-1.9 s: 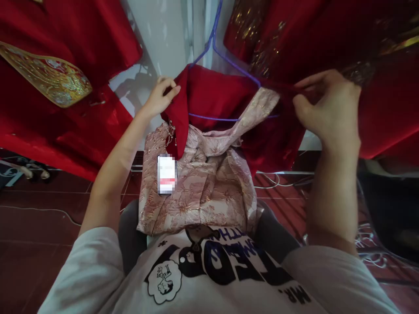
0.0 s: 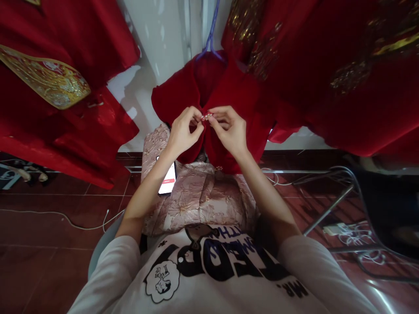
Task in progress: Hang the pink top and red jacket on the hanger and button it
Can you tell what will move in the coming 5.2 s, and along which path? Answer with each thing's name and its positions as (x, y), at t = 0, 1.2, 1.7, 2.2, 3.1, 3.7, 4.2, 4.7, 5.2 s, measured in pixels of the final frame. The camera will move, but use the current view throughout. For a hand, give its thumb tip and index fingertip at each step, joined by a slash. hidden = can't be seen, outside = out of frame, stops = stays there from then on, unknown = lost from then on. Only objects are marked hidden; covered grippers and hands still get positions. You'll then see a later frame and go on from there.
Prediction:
left hand: (201, 124)/(202, 121) (205, 124)/(208, 122) (199, 117)/(207, 134) (189, 114)/(199, 138) (179, 134)/(184, 130) (182, 133)/(184, 127) (181, 133)/(184, 130) (183, 156)/(187, 151) (190, 157)/(192, 151)
right hand: (208, 118)/(208, 114) (203, 130)/(207, 107) (218, 132)/(220, 117) (193, 156)/(206, 144) (196, 141)/(191, 141) (192, 146)/(182, 133) (189, 149)/(182, 131) (206, 153)/(204, 151) (207, 155)/(206, 152)

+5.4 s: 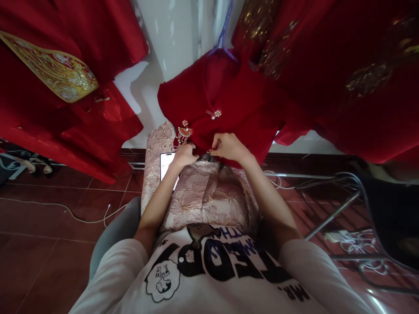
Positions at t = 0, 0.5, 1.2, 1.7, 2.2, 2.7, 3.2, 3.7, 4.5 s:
left hand: (196, 156)/(197, 151) (191, 153)/(194, 153) (191, 145)/(187, 146) (190, 147)/(190, 146) (182, 147)/(187, 145) (188, 150)/(188, 151) (192, 148)/(193, 149) (197, 145)/(194, 128) (194, 118)/(199, 129)
right hand: (212, 153)/(212, 150) (206, 153)/(200, 154) (195, 152)/(190, 149) (195, 150)/(190, 148) (200, 147)/(194, 148) (207, 138)/(202, 137) (208, 137)/(203, 137) (213, 135)/(207, 133) (213, 135)/(208, 134)

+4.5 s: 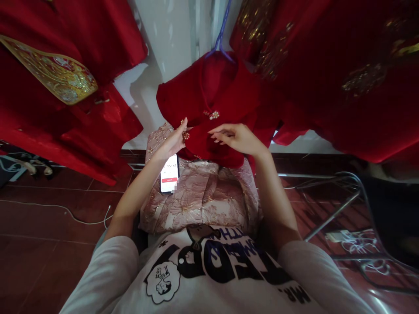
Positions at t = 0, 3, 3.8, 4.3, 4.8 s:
red jacket: (216, 108) (169, 138) stops
pink patterned top: (202, 194) (203, 178) stops
left hand: (192, 120)/(198, 130) (168, 78)/(168, 96) (159, 102)/(157, 112) (172, 133)/(171, 124) (189, 117)/(192, 121)
right hand: (211, 136)/(207, 135) (269, 95)/(264, 95) (283, 109)/(278, 106) (272, 124)/(270, 112) (284, 118)/(284, 111)

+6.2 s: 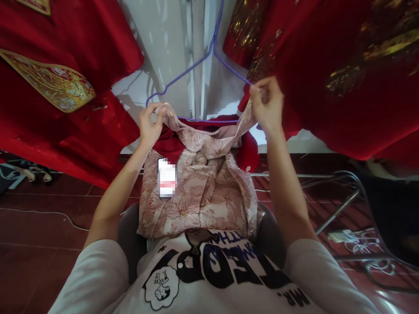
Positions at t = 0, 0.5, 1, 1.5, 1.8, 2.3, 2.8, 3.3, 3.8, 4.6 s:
red jacket: (169, 143) (169, 143) (169, 143) (161, 140) (162, 129) (189, 107) (200, 104) (213, 104) (214, 105) (212, 109)
pink patterned top: (200, 181) (200, 182) (197, 181) (197, 182) (198, 183) (196, 197) stops
purple wire hanger: (212, 72) (212, 71) (211, 70) (211, 71) (210, 69) (204, 61) stops
left hand: (165, 107)/(164, 109) (146, 107)/(148, 112) (162, 84)/(165, 91) (158, 116)/(152, 124) (150, 84)/(144, 93) (184, 87)/(174, 97) (180, 89)/(177, 92) (179, 92)/(173, 98) (178, 95)/(173, 100) (186, 99)/(175, 106)

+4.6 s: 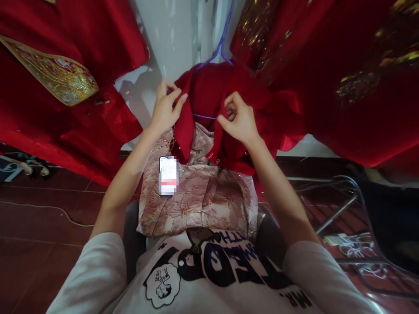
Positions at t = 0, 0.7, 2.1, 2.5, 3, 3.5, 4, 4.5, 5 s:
left hand: (193, 97)/(181, 104) (207, 112)/(205, 113) (207, 124)/(209, 123) (207, 123)/(209, 125) (203, 120)/(207, 119) (215, 150)/(215, 148) (202, 140)/(197, 147) (181, 137)/(186, 131) (186, 138)/(191, 131)
right hand: (211, 116)/(217, 108) (219, 108)/(212, 110) (210, 123)/(211, 111) (211, 122)/(213, 112) (212, 148)/(219, 119) (214, 149)/(215, 140) (189, 157)/(205, 142) (203, 142)/(202, 145) (192, 150)/(190, 138)

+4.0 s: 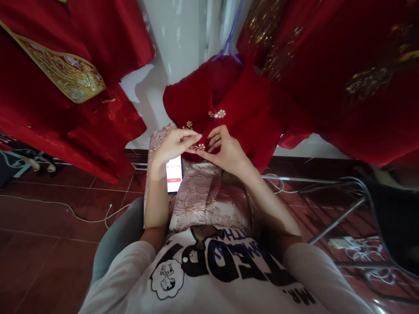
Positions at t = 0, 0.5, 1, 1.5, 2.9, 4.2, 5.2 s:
left hand: (208, 136)/(202, 144) (186, 134)/(191, 129) (190, 136)/(196, 129) (190, 135)/(193, 127) (189, 150)/(193, 147) stops
right hand: (194, 154)/(210, 139) (208, 140)/(207, 142) (197, 147)/(195, 136) (197, 141)/(194, 134) (216, 145)/(211, 147) (199, 160)/(193, 150) (202, 154)/(197, 149)

